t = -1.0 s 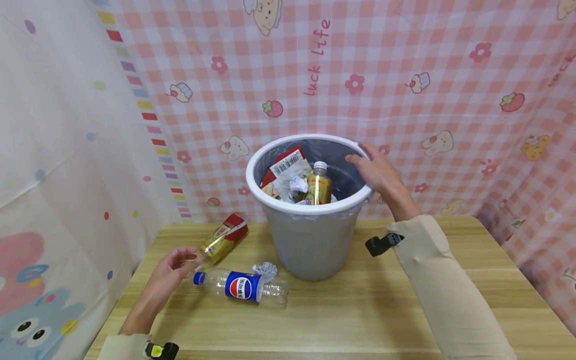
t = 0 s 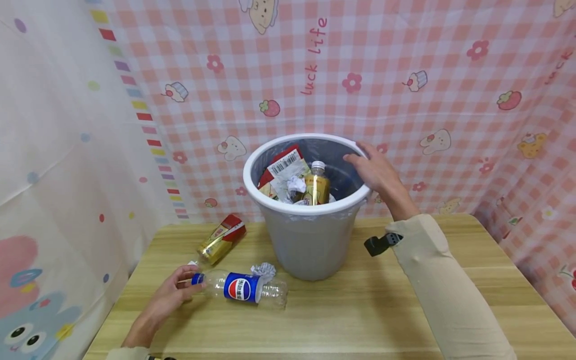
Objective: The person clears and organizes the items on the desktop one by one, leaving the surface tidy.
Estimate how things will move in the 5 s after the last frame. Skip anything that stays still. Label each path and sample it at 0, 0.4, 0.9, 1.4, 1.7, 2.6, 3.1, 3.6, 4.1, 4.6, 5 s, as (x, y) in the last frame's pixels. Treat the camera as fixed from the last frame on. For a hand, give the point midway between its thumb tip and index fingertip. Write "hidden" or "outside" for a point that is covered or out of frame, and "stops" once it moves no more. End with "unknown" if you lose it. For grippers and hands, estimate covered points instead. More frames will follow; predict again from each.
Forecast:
clear Pepsi bottle with blue cap: (239, 287) (239, 287) (240, 288) (242, 288) (242, 288) (239, 287) (239, 283) (239, 281) (241, 280) (242, 276) (243, 266)
left hand: (206, 272) (210, 271) (215, 271) (219, 272) (221, 276) (217, 274) (217, 271) (217, 270) (218, 267) (218, 263) (217, 256)

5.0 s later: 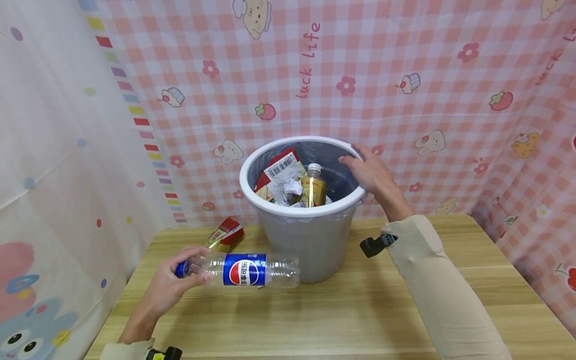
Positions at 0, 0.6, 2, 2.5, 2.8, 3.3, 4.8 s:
clear Pepsi bottle with blue cap: (240, 269) (237, 258) (258, 175) (279, 173) (290, 172) (309, 181) (316, 195)
left hand: (214, 259) (206, 246) (223, 171) (249, 169) (263, 168) (285, 168) (312, 172)

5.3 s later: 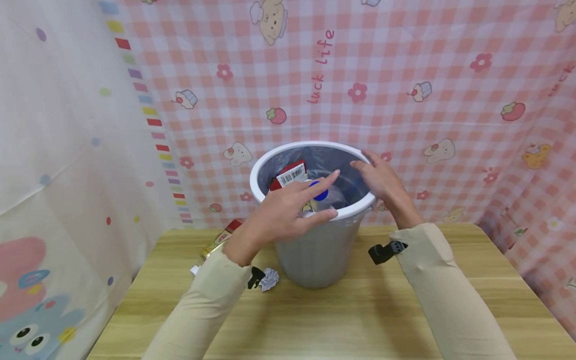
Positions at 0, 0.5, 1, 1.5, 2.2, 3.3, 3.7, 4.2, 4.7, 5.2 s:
left hand: (331, 193) (334, 201) (334, 201) (330, 200) (303, 192) (243, 207) (247, 231) (255, 249) (261, 257) (266, 263)

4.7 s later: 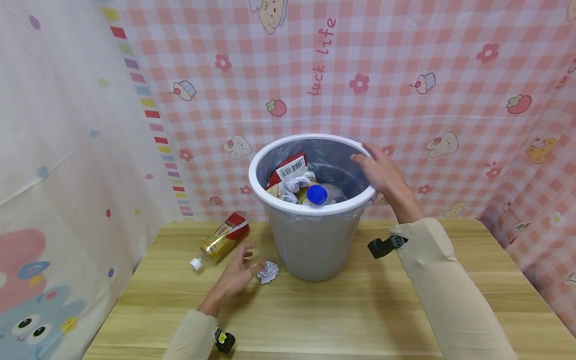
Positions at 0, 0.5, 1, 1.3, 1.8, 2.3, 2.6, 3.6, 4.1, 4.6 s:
crumpled white paper ball: (266, 271) (266, 271) (267, 270) (266, 270) (258, 263) (248, 247) (240, 235) (234, 176) (249, 162) (278, 157)
left hand: (261, 251) (266, 257) (267, 258) (267, 259) (259, 254) (248, 240) (240, 228) (233, 172) (246, 159) (274, 154)

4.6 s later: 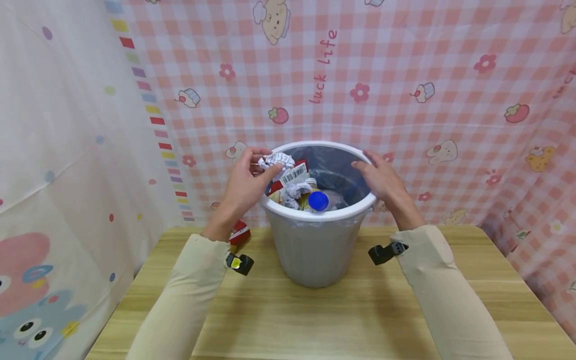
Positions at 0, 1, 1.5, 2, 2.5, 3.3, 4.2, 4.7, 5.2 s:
crumpled white paper ball: (280, 163) (297, 166) (297, 188) stops
left hand: (276, 160) (291, 161) (292, 162) (292, 162) (291, 164) (289, 163) (261, 163) (238, 190) (224, 215)

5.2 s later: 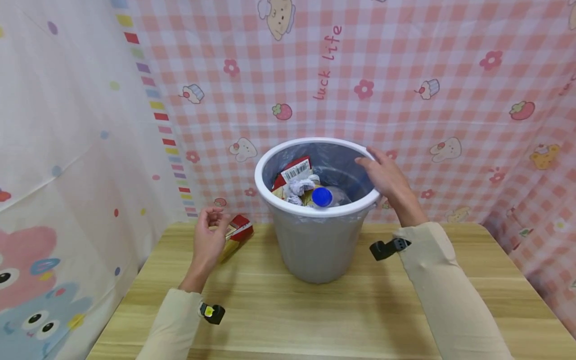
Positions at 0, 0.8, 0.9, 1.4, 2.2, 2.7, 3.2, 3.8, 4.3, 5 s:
gold and red bottle with white cap: (231, 241) (231, 241) (231, 241) (231, 241) (230, 238) (231, 238) (231, 239) (226, 236) (217, 225) (214, 191)
left hand: (228, 211) (206, 228) (205, 231) (211, 241) (214, 244) (212, 245) (210, 244) (206, 244) (198, 234) (191, 202)

